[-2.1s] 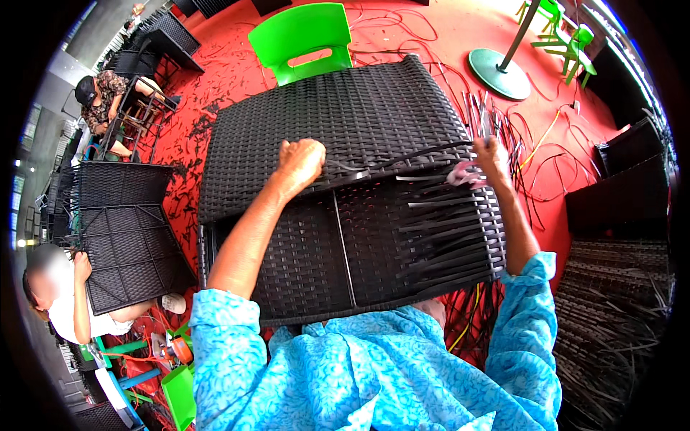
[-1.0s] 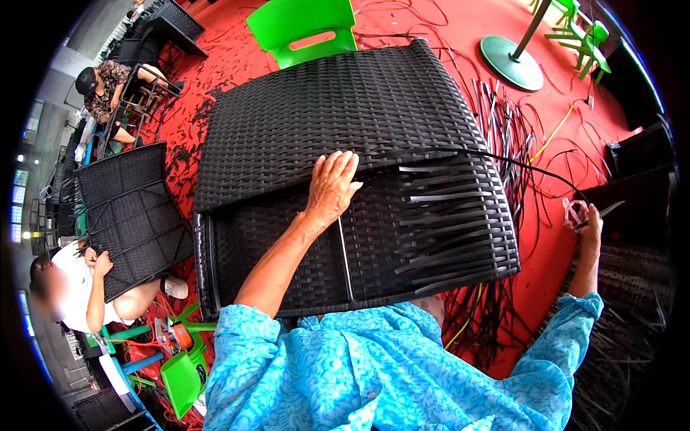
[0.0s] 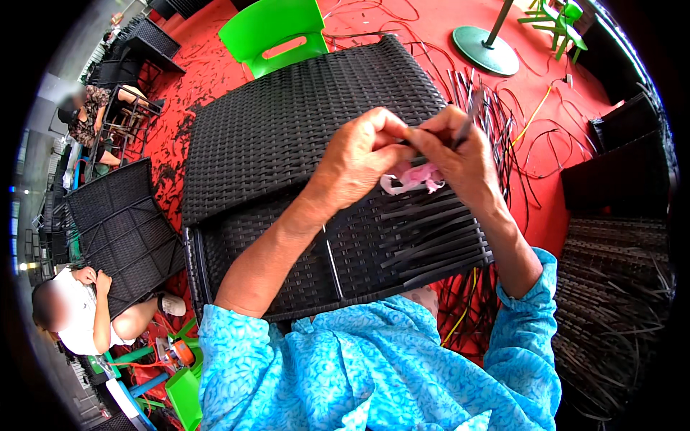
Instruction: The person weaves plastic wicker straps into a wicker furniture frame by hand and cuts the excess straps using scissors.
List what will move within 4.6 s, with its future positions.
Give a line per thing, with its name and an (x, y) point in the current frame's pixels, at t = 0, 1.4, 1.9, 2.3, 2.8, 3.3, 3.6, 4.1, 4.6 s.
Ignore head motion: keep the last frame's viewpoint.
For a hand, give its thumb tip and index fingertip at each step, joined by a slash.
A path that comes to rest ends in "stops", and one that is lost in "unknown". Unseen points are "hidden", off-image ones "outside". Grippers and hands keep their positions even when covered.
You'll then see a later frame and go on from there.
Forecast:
scissors with pink-wrapped handles: (433, 164) (405, 139) (403, 145) (389, 146) (399, 142) (415, 136) stops
black plastic wicker strap: (415, 159) (270, 205) (270, 210) (263, 210) (305, 196) (351, 151) (356, 153) stops
left hand: (407, 144)/(406, 134) (147, 237)/(149, 233) (161, 215)/(162, 211) (163, 211)/(162, 205) (275, 141)/(274, 139) (357, 139)/(348, 140) (351, 146)/(343, 148) (354, 147)/(344, 153) (361, 146)/(352, 152)
right hand: (413, 134)/(426, 135) (414, 125)/(410, 125) (409, 136)/(414, 134) (398, 137)/(404, 133) (408, 132)/(411, 131) (343, 200)/(329, 188) (338, 203)/(333, 194) stops

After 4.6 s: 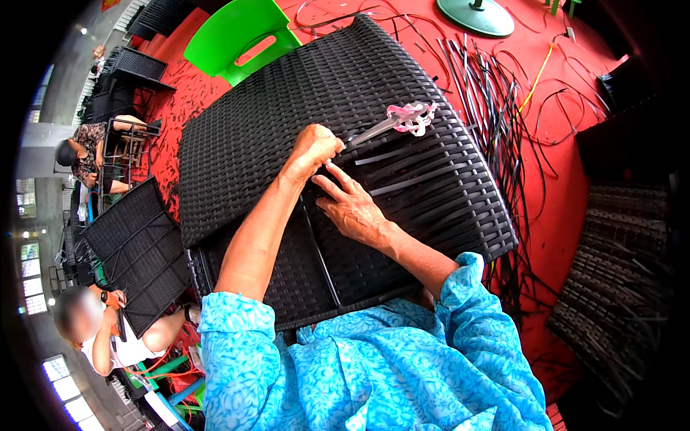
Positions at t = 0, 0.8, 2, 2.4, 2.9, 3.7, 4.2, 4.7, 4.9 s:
scissors with pink-wrapped handles: (396, 122) (396, 122) (382, 125) (387, 126) (400, 120) (407, 132) (379, 172) (374, 168) (375, 167)
black plastic wicker strap: (341, 152) (277, 189) (276, 198) (277, 198) (345, 144) (356, 145) stops
left hand: (340, 143)/(332, 150) (345, 141)/(336, 143) (338, 149)/(332, 143) (339, 147)/(336, 144) (347, 143)/(343, 136) (344, 144)/(346, 137) (344, 143)/(342, 134) (344, 145)/(349, 136) (344, 146)/(350, 136)
right hand: (327, 211)/(321, 202) (328, 208)/(325, 199) (384, 119)/(381, 114) (403, 128)/(397, 119) (417, 117)/(408, 107) (404, 139)/(409, 121) (367, 151)/(359, 162) (362, 149)/(361, 156) (363, 153)/(369, 160)

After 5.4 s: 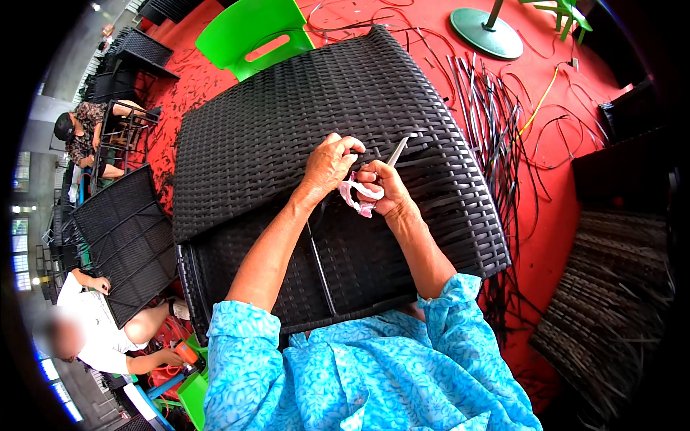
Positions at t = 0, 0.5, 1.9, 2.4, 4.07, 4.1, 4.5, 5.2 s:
scissors with pink-wrapped handles: (375, 180) (379, 181) (404, 157) (555, 125) (506, 182) (505, 184) (503, 190) (485, 191)
black plastic wicker strap: (367, 154) (373, 155) (381, 111) (465, 117) (427, 144) (429, 148) (430, 147) (440, 155)
left hand: (352, 154)/(358, 146) (356, 153)/(369, 149) (397, 72)/(393, 77) (306, 157)/(302, 156) (253, 218)/(240, 195) (253, 217)/(241, 195) (239, 191)/(235, 169) (228, 196)/(224, 175)
right hand: (366, 163)/(374, 170) (372, 164)/(385, 177) (379, 126)/(386, 115) (566, 95)/(558, 93) (498, 193)/(481, 189) (497, 193)/(481, 189) (496, 189)/(478, 190) (492, 199)/(472, 205)

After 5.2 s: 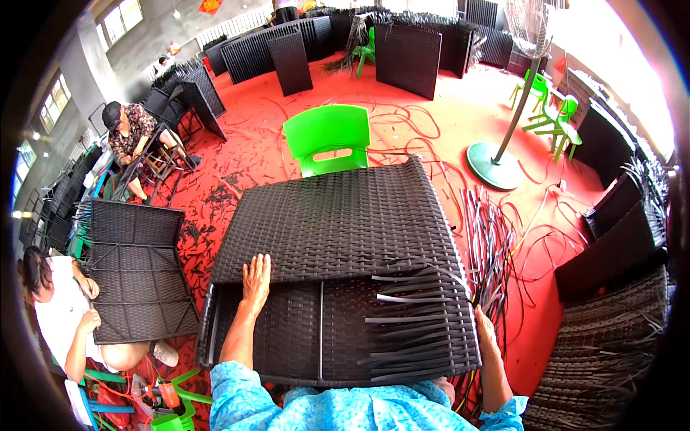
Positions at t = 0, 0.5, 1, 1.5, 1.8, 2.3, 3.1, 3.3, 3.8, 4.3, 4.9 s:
scissors with pink-wrapped handles: (477, 300) (490, 296) (506, 292) (524, 287) (520, 207) (522, 202) (417, 278) (417, 274) (414, 263) (411, 269) (405, 265)
black plastic wicker strap: (444, 272) (450, 260) (448, 265) (446, 270) (440, 235) (458, 216) (381, 227) (393, 242) (396, 252) (399, 245) (410, 242)
left hand: (263, 269)/(265, 250) (273, 266)/(271, 251) (268, 269)/(266, 253) (304, 269)/(308, 256) (357, 258)/(361, 253) (429, 232)/(431, 238) (378, 247)/(370, 247) (379, 260)/(377, 252) (383, 266)/(377, 258) (381, 262)/(379, 259) (386, 248)/(379, 256)
right hand: (481, 305)/(465, 311) (488, 290)/(471, 294) (483, 300)/(469, 306) (526, 261)/(522, 273) (505, 180)/(507, 196) (513, 177)/(507, 185) (428, 281)/(422, 273) (431, 275)/(423, 268) (427, 265)/(420, 262) (415, 267)/(419, 261) (405, 266)/(408, 262)

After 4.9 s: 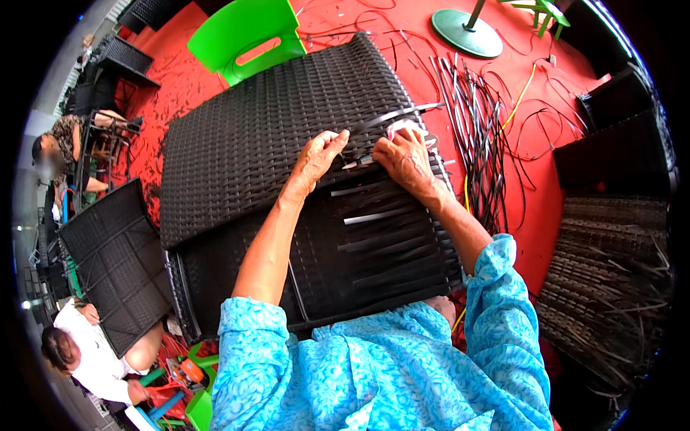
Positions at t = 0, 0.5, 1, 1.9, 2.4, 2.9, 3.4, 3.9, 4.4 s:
scissors with pink-wrapped handles: (377, 151) (393, 143) stops
black plastic wicker strap: (377, 121) (430, 135) (485, 136) (584, 145) (378, 126) (332, 162) (349, 173) (353, 172) (335, 172)
left hand: (347, 134)/(341, 145) (405, 137)/(396, 148) (397, 148)/(384, 140) (574, 147)/(580, 125) (345, 144)/(365, 125) (318, 163)/(321, 159) (333, 171)/(332, 166) (343, 168)/(345, 164) (332, 160)/(337, 157)
right hand: (377, 152)/(380, 146) (443, 160)/(420, 131) (572, 140)/(552, 121) (565, 120)/(545, 104) (413, 112)/(397, 100) (373, 163)/(370, 157) (368, 174)/(365, 161) (359, 173)/(360, 165) (383, 165)/(385, 151)

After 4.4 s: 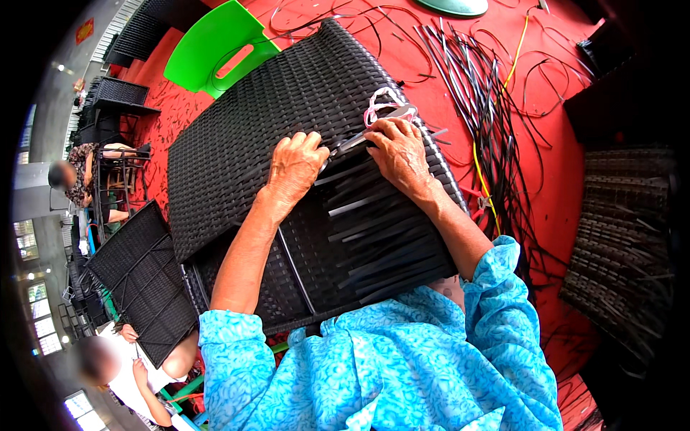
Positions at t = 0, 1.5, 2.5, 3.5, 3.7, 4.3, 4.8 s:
black plastic wicker strap: (323, 165) (338, 177) (345, 149) (337, 174) (329, 179) (338, 179) (340, 178)
left hand: (318, 153)/(323, 149) (334, 154)/(334, 154) (340, 148)/(340, 141) (332, 153)/(329, 150) (328, 152)/(326, 149) (324, 149)/(325, 148) (326, 145)/(321, 147)
right hand: (372, 148)/(371, 134) (374, 149)/(370, 134) (352, 149)/(354, 147) (362, 152)/(358, 139) (363, 153)/(357, 141) (362, 155)/(354, 143) (370, 134)/(365, 122)

